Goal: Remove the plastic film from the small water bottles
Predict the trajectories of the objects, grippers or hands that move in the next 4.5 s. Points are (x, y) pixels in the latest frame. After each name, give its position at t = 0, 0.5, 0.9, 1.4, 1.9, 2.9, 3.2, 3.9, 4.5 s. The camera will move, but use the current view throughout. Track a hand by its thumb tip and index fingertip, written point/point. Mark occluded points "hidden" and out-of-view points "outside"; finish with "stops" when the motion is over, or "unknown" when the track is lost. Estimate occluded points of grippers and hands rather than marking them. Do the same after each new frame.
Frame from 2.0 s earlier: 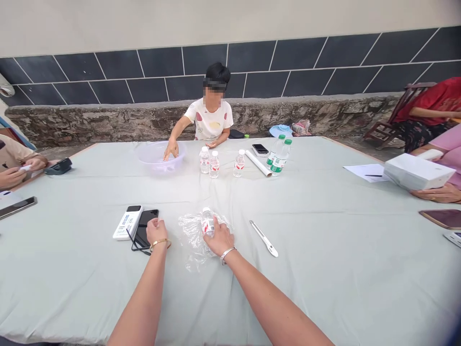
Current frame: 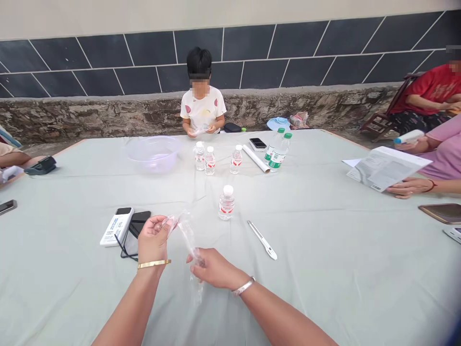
small red-label water bottle: (226, 204) (226, 204) (228, 206) (226, 166) (223, 162) stops
small red-label water bottle: (200, 157) (200, 157) (200, 157) (200, 157) (200, 157) (200, 155) (201, 169) (207, 237) (206, 243)
white utility knife: (263, 241) (263, 241) (263, 241) (263, 241) (263, 241) (263, 241) (263, 241) (263, 241) (252, 235)
clear plastic film: (189, 245) (201, 238) (195, 228) (192, 222) (166, 180) hidden hidden hidden hidden
clear plastic film: hidden hidden hidden (201, 155) (201, 155) (201, 155) (203, 170) (208, 233) (207, 238)
left hand: (170, 218)/(163, 218) (204, 235)/(200, 233) (188, 219)/(185, 222) (185, 212)/(183, 217) (161, 176)/(159, 171) (199, 244)/(203, 249) (196, 238)/(200, 243) (206, 236)/(205, 240) (202, 239)/(203, 242)
right hand: (193, 267)/(189, 267) (203, 240)/(195, 234) (228, 219)/(238, 209) (221, 175)/(230, 172) (210, 194)/(209, 189) (197, 166)/(207, 159) (200, 183)/(205, 176) (215, 244)/(213, 245) (258, 239)/(254, 243)

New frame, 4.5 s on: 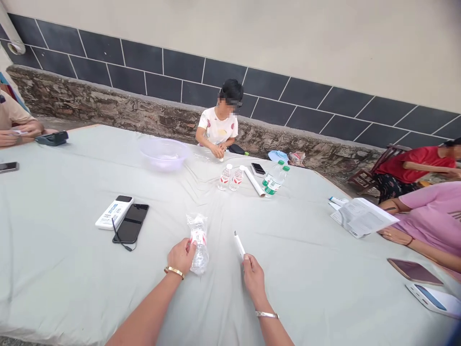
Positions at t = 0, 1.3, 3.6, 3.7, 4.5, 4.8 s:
small red-label water bottle: (199, 244) (198, 243) (192, 241) (189, 239) (222, 218) (225, 221)
white utility knife: (241, 248) (246, 256) stops
clear plastic film: (198, 241) (198, 239) hidden (177, 255) (183, 254) (183, 276)
right hand: (245, 254)/(239, 257) (225, 252)/(228, 240) (191, 239)/(198, 227) (183, 245)/(198, 227) (214, 226)/(223, 213) (213, 244)/(213, 229)

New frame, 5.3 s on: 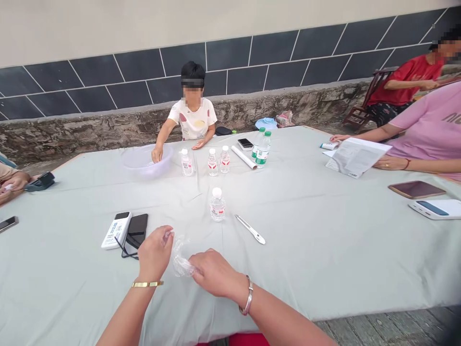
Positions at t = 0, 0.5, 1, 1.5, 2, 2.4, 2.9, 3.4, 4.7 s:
small red-label water bottle: (217, 205) (217, 205) (219, 206) (205, 175) (204, 165) stops
small red-label water bottle: (187, 162) (187, 162) (187, 162) (187, 162) (187, 162) (189, 163) (190, 190) (195, 233) (194, 234)
clear plastic film: (181, 258) (196, 244) (181, 229) (181, 219) (146, 156) hidden hidden hidden hidden
clear plastic film: (187, 161) (187, 161) (187, 161) (187, 161) (187, 161) (189, 162) (189, 188) (194, 232) (193, 232)
left hand: (173, 234)/(170, 231) (194, 238)/(194, 235) (183, 224)/(180, 224) (183, 214)/(178, 213) (148, 155)/(143, 154) (157, 167)/(151, 163) (167, 216)/(167, 212) (193, 231)/(191, 232) (190, 230)/(190, 230)
right hand: (197, 269)/(192, 271) (192, 249)/(187, 242) (220, 221)/(227, 211) (203, 185)/(210, 179) (201, 180)/(205, 175) (187, 175)/(196, 166) (190, 203)/(193, 196) (221, 229)/(223, 226) (248, 234)/(246, 230)

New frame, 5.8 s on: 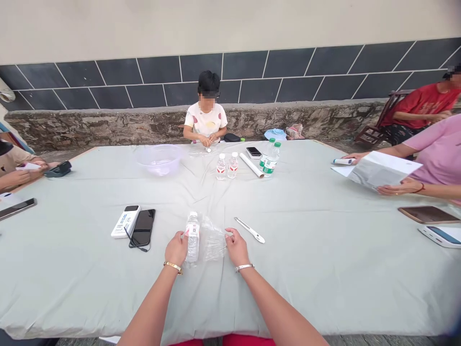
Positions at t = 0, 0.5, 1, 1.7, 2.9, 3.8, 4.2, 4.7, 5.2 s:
small red-label water bottle: (192, 237) (196, 239) (195, 237) (208, 234) (224, 220) (224, 220) (225, 222) (217, 182) (212, 167)
clear plastic film: (211, 240) (214, 240) (210, 237) (191, 243) (192, 259) (198, 248) (184, 236) (188, 231) (187, 233)
left hand: (184, 233)/(183, 233) (187, 235)/(188, 237) (175, 237)/(176, 239) (174, 244)/(173, 247) (183, 239)/(178, 235) (202, 253)/(203, 249) (189, 237)/(183, 235) (192, 233)/(189, 233) (188, 234)/(183, 233)
right hand: (226, 235)/(224, 231) (223, 234)/(218, 227) (190, 243)/(205, 219) (204, 240)/(213, 219) (193, 281)/(187, 278) (214, 248)/(204, 238) (223, 235)/(230, 223) (213, 192)/(219, 187) (207, 178)/(214, 175)

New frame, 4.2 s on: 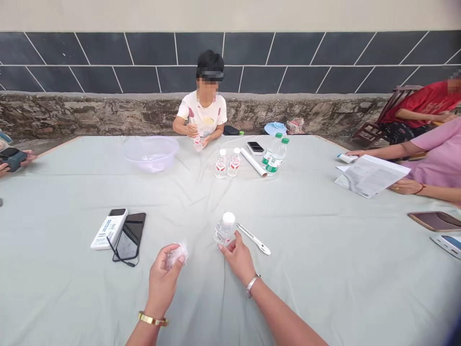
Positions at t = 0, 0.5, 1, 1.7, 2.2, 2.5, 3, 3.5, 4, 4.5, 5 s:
small red-label water bottle: (197, 138) (197, 138) (197, 138) (197, 138) (197, 138) (191, 151) (187, 194) (199, 269) (203, 284) (193, 285) (202, 282)
small red-label water bottle: (225, 231) (215, 181) (210, 163) stops
white utility knife: (254, 240) (254, 240) (254, 240) (254, 240) (254, 240) (254, 240) (254, 240) (246, 233) (225, 229) (224, 287) (248, 237)
clear plastic film: (177, 256) (183, 245) (181, 244) (180, 225) (162, 175) (154, 152) hidden hidden hidden hidden hidden
clear plastic film: hidden hidden (196, 156) (196, 156) (196, 156) (196, 155) (202, 209) (205, 241) (203, 241) stops
left hand: (183, 254)/(177, 248) (188, 245)/(184, 243) (183, 243)/(177, 240) (184, 225)/(181, 227) (158, 142)/(141, 145) (162, 185)/(158, 181) (181, 236)/(182, 234) (201, 240)/(197, 240) (195, 239)/(197, 243) (192, 238)/(194, 242) (191, 239)/(193, 239)
right hand: (223, 245)/(230, 230) (211, 192)/(218, 186) (205, 176)/(212, 172) (196, 196)/(193, 195) (191, 178)/(196, 166) (191, 166)/(202, 163) (199, 224)/(202, 214) (242, 239)/(242, 231) (233, 226)/(226, 228) (234, 283)/(231, 297) (250, 246)/(247, 237)

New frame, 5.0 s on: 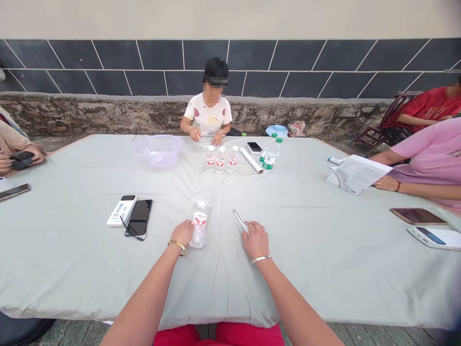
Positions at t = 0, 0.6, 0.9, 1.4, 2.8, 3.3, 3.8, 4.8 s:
small red-label water bottle: (199, 225) (190, 224) (190, 224) (191, 227) (192, 241) (196, 237) (201, 240) (227, 211)
clear plastic film: (200, 223) (191, 222) (192, 222) (204, 227) (217, 242) (216, 244) (216, 245) (180, 230)
left hand: (192, 222)/(193, 223) (186, 220)/(183, 218) (183, 221)/(183, 220) (187, 220)/(181, 216) (184, 235)/(186, 242) (184, 234)/(186, 240) (192, 233)/(190, 243) (152, 244)/(154, 247)

